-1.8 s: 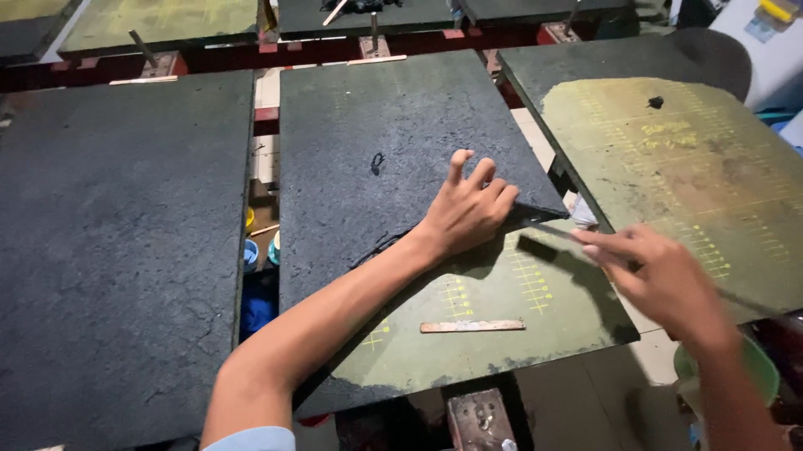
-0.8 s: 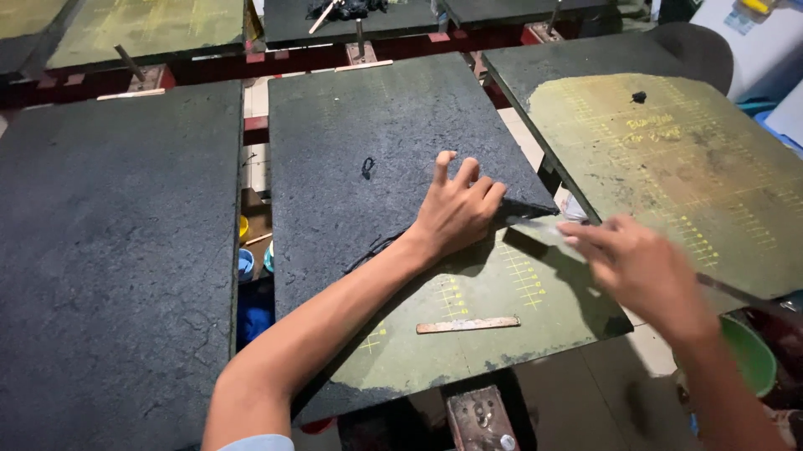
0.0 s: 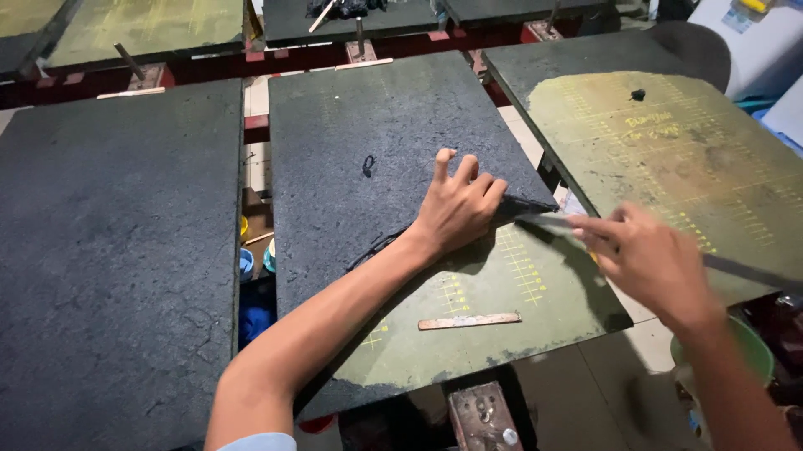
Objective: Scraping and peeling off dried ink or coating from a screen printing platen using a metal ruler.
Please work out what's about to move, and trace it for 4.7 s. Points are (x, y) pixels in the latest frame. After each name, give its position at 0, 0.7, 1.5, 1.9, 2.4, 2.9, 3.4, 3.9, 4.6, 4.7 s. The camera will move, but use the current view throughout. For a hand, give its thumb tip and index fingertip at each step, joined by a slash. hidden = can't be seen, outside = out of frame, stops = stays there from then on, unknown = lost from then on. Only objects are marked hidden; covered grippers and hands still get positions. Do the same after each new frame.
steel ruler: (665, 252) (643, 244) (648, 233) (656, 240) (591, 209) (594, 223) (593, 226) (594, 222) (577, 211) (576, 210)
left hand: (488, 183)/(485, 197) (490, 184)/(486, 195) (485, 183)/(484, 197) (486, 184)/(488, 192) (482, 192)/(490, 184) (477, 195)/(486, 192) (476, 190)/(487, 192) (482, 192)/(490, 183) (487, 200)/(476, 197) (489, 207)/(479, 198)
right hand: (583, 245)/(571, 226) (566, 234)/(547, 219) (586, 235)/(570, 215) (587, 244)/(575, 216) (520, 219)/(526, 197) (534, 206)/(523, 198) (536, 207)/(525, 196) (532, 199)/(525, 185) (502, 215)/(504, 196) (516, 212)/(509, 199)

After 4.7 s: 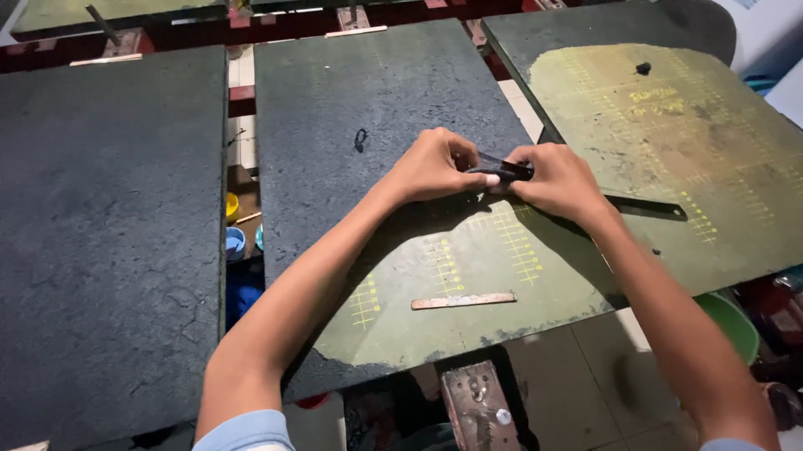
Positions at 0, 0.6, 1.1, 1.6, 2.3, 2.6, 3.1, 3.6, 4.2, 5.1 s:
steel ruler: (577, 188) (571, 178) (563, 177) (551, 175) (546, 181) (550, 179) (518, 189) (492, 184) stops
wad of peeled black coating: (497, 173) (492, 176) (496, 179) (484, 173) (464, 191) (457, 189) (431, 188) (413, 201) stops
left hand: (487, 184)/(477, 174) (479, 202)/(464, 177) (471, 191)/(470, 174) (468, 168)/(468, 163) (434, 221)/(422, 197) (422, 207)/(423, 184) (422, 188)/(417, 176) (409, 222)/(392, 193) (389, 206)/(390, 191) (384, 191)/(387, 185)
right hand: (515, 190)/(508, 176) (517, 175)/(512, 162) (502, 193)/(497, 161) (513, 186)/(497, 162) (512, 176)/(496, 159) (508, 187)/(488, 161) (442, 204)/(437, 172) (463, 195)/(443, 185) (451, 197)/(442, 179) (455, 177)/(444, 174)

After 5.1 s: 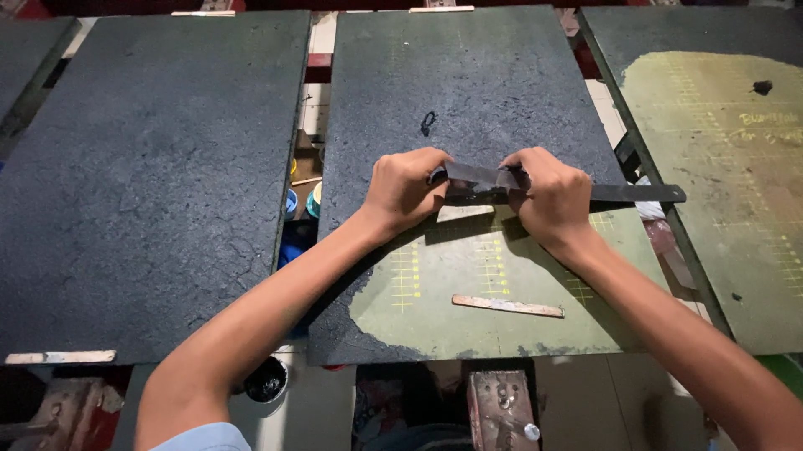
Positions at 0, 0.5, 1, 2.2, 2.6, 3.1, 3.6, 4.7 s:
steel ruler: (562, 189) (565, 182) (616, 216) (592, 220) (605, 221) (600, 216) (600, 216) (603, 206)
wad of peeled black coating: (474, 190) (466, 186) (464, 175) stops
left hand: (444, 176)/(448, 170) (445, 181)/(447, 168) (461, 175)/(445, 177) (461, 174)/(448, 175) (457, 176)/(452, 170) (460, 173)/(447, 169) stops
right hand: (519, 174)/(508, 169) (492, 193)/(502, 153) (502, 211)/(511, 201) (483, 207)/(506, 213) (482, 201)/(502, 204) (500, 193)/(516, 204) (496, 193)/(531, 214) (517, 187)/(535, 213)

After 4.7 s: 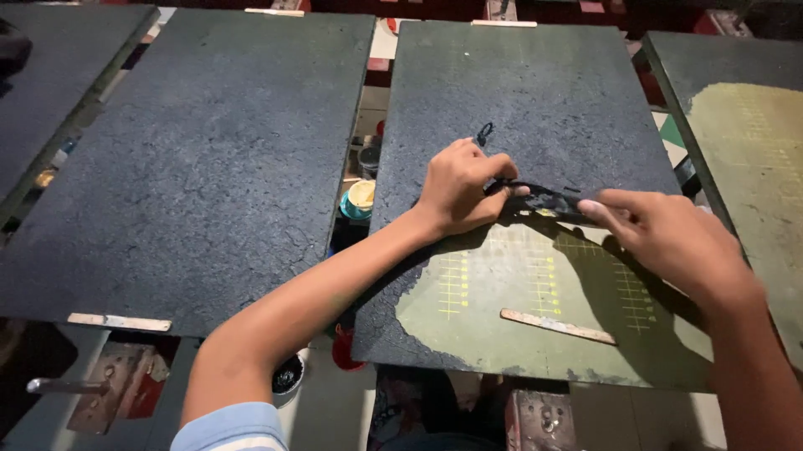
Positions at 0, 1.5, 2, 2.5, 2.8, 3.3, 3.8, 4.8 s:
steel ruler: (678, 234) (677, 233) (651, 253) (663, 238) (651, 246) (662, 236) (683, 229) (670, 244)
left hand: (526, 189)/(507, 179) (526, 188)/(506, 181) (523, 187)/(509, 179) (522, 183)/(507, 177) (522, 184)/(509, 178) (520, 183)/(509, 175) (518, 177)/(507, 175) (510, 173)/(499, 170)
right hand: (584, 206)/(598, 235) (582, 202)/(592, 212) (532, 226)/(557, 237) (568, 216)/(579, 237) (540, 223)/(556, 232) (567, 216)/(570, 228) (594, 200)/(613, 196) (565, 222)/(587, 225)

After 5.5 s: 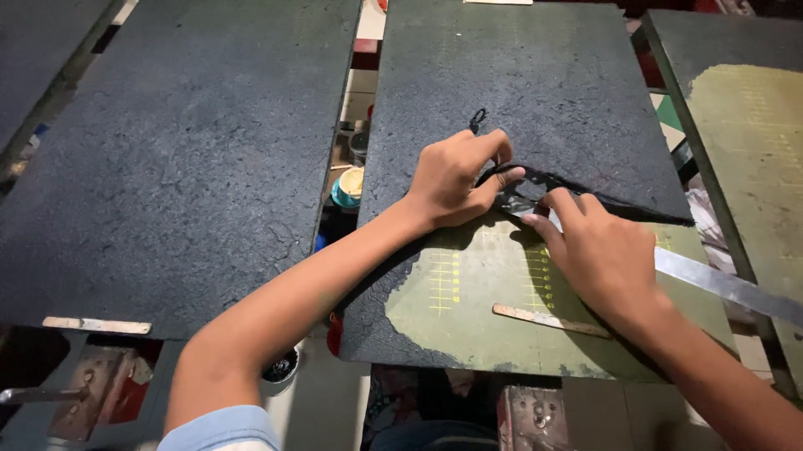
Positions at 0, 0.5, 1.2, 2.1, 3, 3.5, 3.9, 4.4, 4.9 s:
steel ruler: (659, 261) (656, 258) (661, 234) (668, 220) (609, 250) (598, 254) (615, 262) stops
wad of peeled black coating: (517, 175) (513, 177) (516, 164) (515, 164) (473, 112) (367, 18) (446, 89) (460, 80) (508, 151)
strip of peeled black coating: hidden hidden hidden hidden (591, 215) (591, 215) (591, 215) (634, 181) (674, 164)
left hand: (520, 171)/(500, 163) (516, 172)/(507, 169) (514, 164)/(502, 170) (511, 161)/(499, 166) (468, 100)/(454, 115) (353, 7)/(373, 46) (473, 77)/(431, 108) (480, 81)/(462, 108) (518, 162)/(516, 145)
right hand: (527, 220)/(558, 214) (526, 218)/(556, 208) (533, 216)/(567, 201) (560, 223)/(580, 215) (512, 270)/(532, 242) (528, 249)/(537, 239) (588, 200)/(591, 183) (618, 172)/(623, 172) (658, 142)/(658, 142)

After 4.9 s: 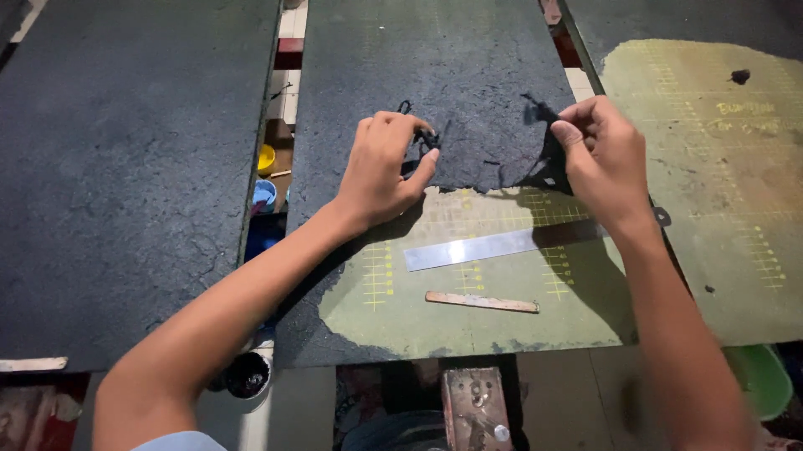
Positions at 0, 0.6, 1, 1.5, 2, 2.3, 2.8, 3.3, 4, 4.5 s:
wad of peeled black coating: (424, 140) (421, 141) (378, 107) (367, 95) (367, 114) (366, 104) (406, 12) (397, 97) stops
strip of peeled black coating: (550, 140) (739, 51) (408, 86) hidden hidden hidden hidden hidden hidden hidden
left hand: (434, 151)/(431, 134) (433, 154)/(429, 125) (386, 110)/(387, 98) (343, 78)/(375, 92) (379, 95)/(367, 73) (360, 89)/(342, 83) (392, 122)/(373, 93) (408, 205)/(367, 188) (385, 213)/(361, 211) (381, 215)/(339, 211)
right hand: (563, 119)/(564, 120) (783, 47)/(768, 69) (444, 58)/(439, 48) (367, 79)/(373, 73) (383, 114)/(365, 104) (358, 117)/(361, 110) (421, 38)/(424, 13) (420, 49)/(433, 15) (452, 269)/(447, 233) (465, 265)/(477, 256)

